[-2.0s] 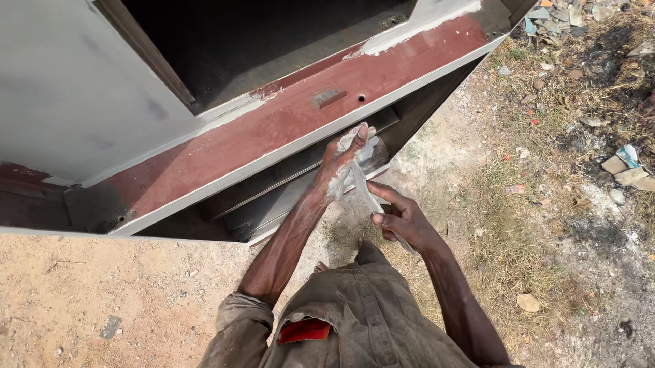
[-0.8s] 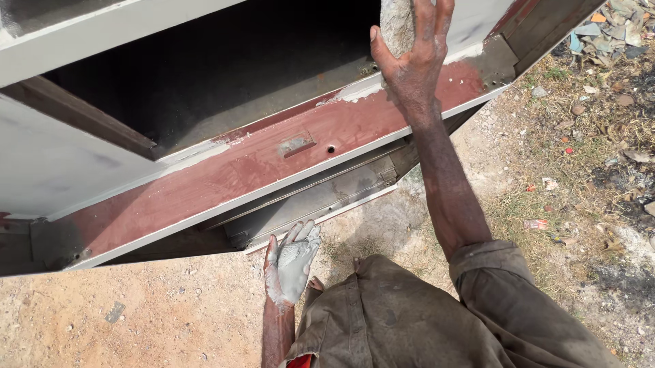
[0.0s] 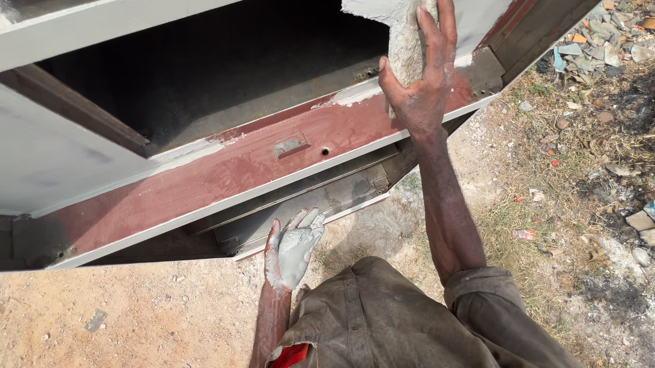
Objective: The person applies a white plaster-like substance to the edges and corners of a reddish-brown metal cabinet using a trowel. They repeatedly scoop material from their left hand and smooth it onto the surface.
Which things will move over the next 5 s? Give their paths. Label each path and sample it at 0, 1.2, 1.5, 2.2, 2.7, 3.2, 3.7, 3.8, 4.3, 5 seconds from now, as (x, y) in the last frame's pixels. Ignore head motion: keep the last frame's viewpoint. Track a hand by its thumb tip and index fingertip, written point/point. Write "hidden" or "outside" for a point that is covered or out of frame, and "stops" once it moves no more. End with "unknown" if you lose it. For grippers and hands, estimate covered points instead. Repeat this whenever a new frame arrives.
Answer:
T-shaped putty scraper: (405, 22) (391, 28) (395, 21) (389, 35) (393, 32) (401, 26) (394, 24) (392, 21) (423, 116) (443, 151)
left hand: (274, 221)/(304, 211) (280, 226)/(310, 216) (279, 226)/(309, 215) (279, 225)/(308, 215) (278, 228)/(308, 217) (279, 226)/(310, 217) (281, 219)/(310, 209) (280, 222)/(309, 214) (268, 181)/(302, 155) (292, 159)/(342, 128)
right hand: (384, 56)/(421, 16) (373, 63)/(404, 16) (374, 52)/(409, 3) (377, 77)/(402, 30) (377, 65)/(407, 16) (383, 51)/(418, 0) (378, 55)/(412, 5) (378, 52)/outside (448, 143)/(411, 101) (442, 190)/(450, 143)

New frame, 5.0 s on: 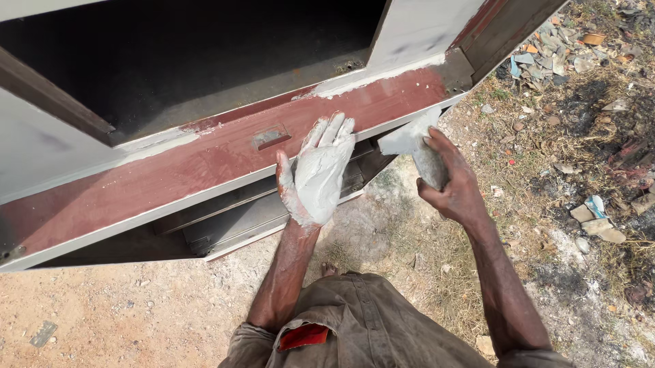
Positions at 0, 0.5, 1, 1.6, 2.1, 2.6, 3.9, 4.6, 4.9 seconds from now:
T-shaped putty scraper: (422, 146) (223, 75) (420, 101) (323, 200) (257, 273) (233, 264) (272, 184) (269, 130) (272, 132)
left hand: (277, 154)/(326, 123) (248, 211)/(285, 182) (258, 158)/(303, 126) (242, 197)/(288, 175) (217, 254)/(246, 216) (122, 259)/(182, 232) (184, 262)/(216, 249) (201, 259)/(227, 251) (200, 263)/(227, 254)
right hand: (421, 184)/(428, 139) (288, 97)/(235, 53) (444, 138)/(407, 100) (340, 215)/(323, 196) (285, 256)/(247, 285) (264, 258)/(222, 270) (303, 192)/(271, 189) (289, 123)/(270, 122) unknown

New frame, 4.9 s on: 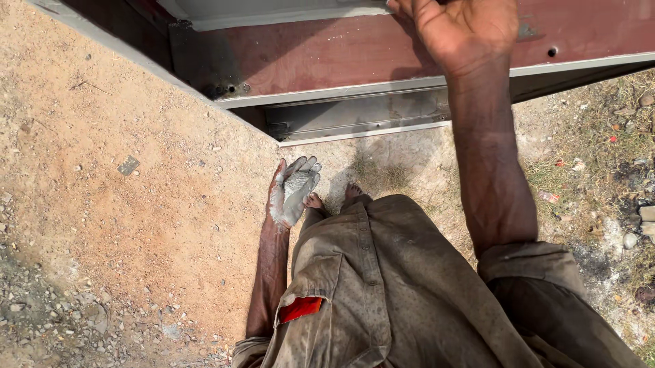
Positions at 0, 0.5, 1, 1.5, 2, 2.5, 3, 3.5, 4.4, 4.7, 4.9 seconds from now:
T-shaped putty scraper: (438, 26) (444, 31) (498, 9) (431, 37) (442, 25) (424, 153) (438, 157) (439, 171) (413, 191) (418, 196) (450, 197)
left hand: (279, 162)/(304, 158) (277, 156)/(302, 153) (277, 160)/(301, 156) (280, 157)/(305, 154) (277, 155)/(303, 152) (286, 117)/(344, 102) (294, 118)/(344, 86) (333, 119)/(383, 118) (395, 113)/(411, 118) (392, 77)/(454, 91) (398, 81)/(441, 110)

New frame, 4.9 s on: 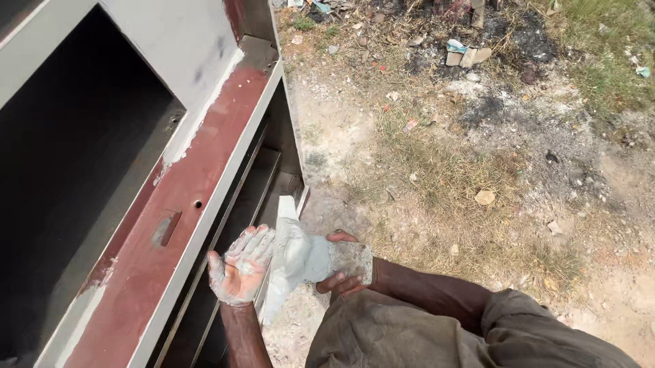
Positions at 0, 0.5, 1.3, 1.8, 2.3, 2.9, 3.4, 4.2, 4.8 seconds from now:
T-shaped putty scraper: (309, 260) (284, 256) (329, 231) (254, 52) (252, 33) (231, 44) (166, 83) (329, 218) (294, 76)
left hand: (204, 249)/(251, 224) (239, 248)/(275, 215) (235, 230)/(270, 219) (240, 276)/(271, 260) (239, 269)/(269, 248) (242, 259)/(270, 239) (226, 246)/(254, 223) (236, 195)/(276, 183) (245, 294)/(272, 274)
right hand: (331, 237)/(307, 264) (312, 287)/(287, 251) (345, 231)/(324, 225) (253, 20)/(241, 36) outside/(236, 14) (227, 6)/(230, 21) (180, 54)/(183, 29) (347, 227)/(320, 210) (293, 46)/(283, 57)

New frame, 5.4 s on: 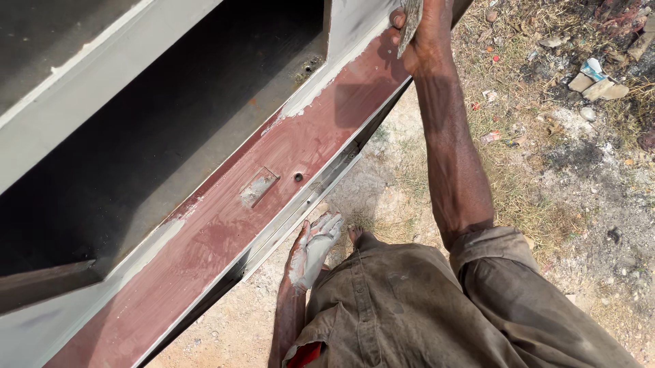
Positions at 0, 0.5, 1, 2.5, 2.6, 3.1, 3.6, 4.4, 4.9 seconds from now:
T-shaped putty scraper: (409, 18) (315, 40) (341, 180) (365, 63) (358, 63) (361, 121) (363, 176) (430, 153) (362, 74)
left hand: (299, 221)/(325, 212) (299, 218)/(324, 209) (294, 139)/(331, 125) (267, 232)/(302, 214) (268, 229)/(303, 214) (271, 215)/(301, 200) (305, 149)/(339, 133) (302, 164)/(342, 161) (283, 227)/(314, 216)
right hand: outside (327, 9)/outside (350, 218)/(342, 174) (393, 46)/(357, 52) (387, 46)/(354, 60) (362, 2)/(328, 20) (372, 217)/(363, 171) (456, 170)/(412, 152) (386, 59)/(353, 69)

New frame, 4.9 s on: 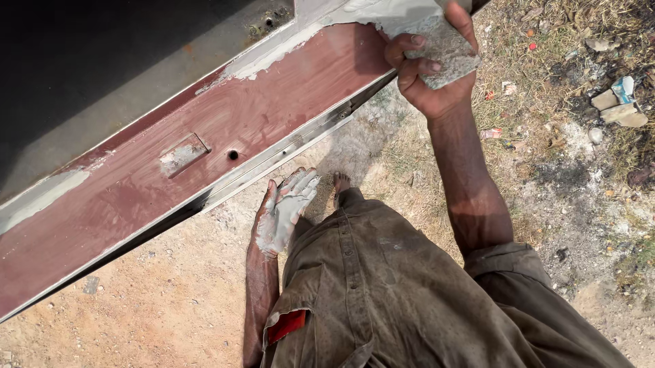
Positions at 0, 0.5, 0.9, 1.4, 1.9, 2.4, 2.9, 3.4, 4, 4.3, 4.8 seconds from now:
T-shaped putty scraper: (420, 20) (413, 41) (407, 57) (397, 11) (407, 77) (415, 133) (429, 137) (400, 182) (372, 183) (376, 190) (364, 180)
left hand: (271, 182)/(305, 174) (285, 173)/(318, 167) (294, 170)/(325, 167) (280, 182)/(311, 174) (284, 171)/(317, 158) (294, 109)/(341, 91) (304, 91)/(376, 68) (334, 120)/(377, 129) (322, 143)/(375, 129) (344, 154)/(371, 134) (318, 143)/(362, 138)

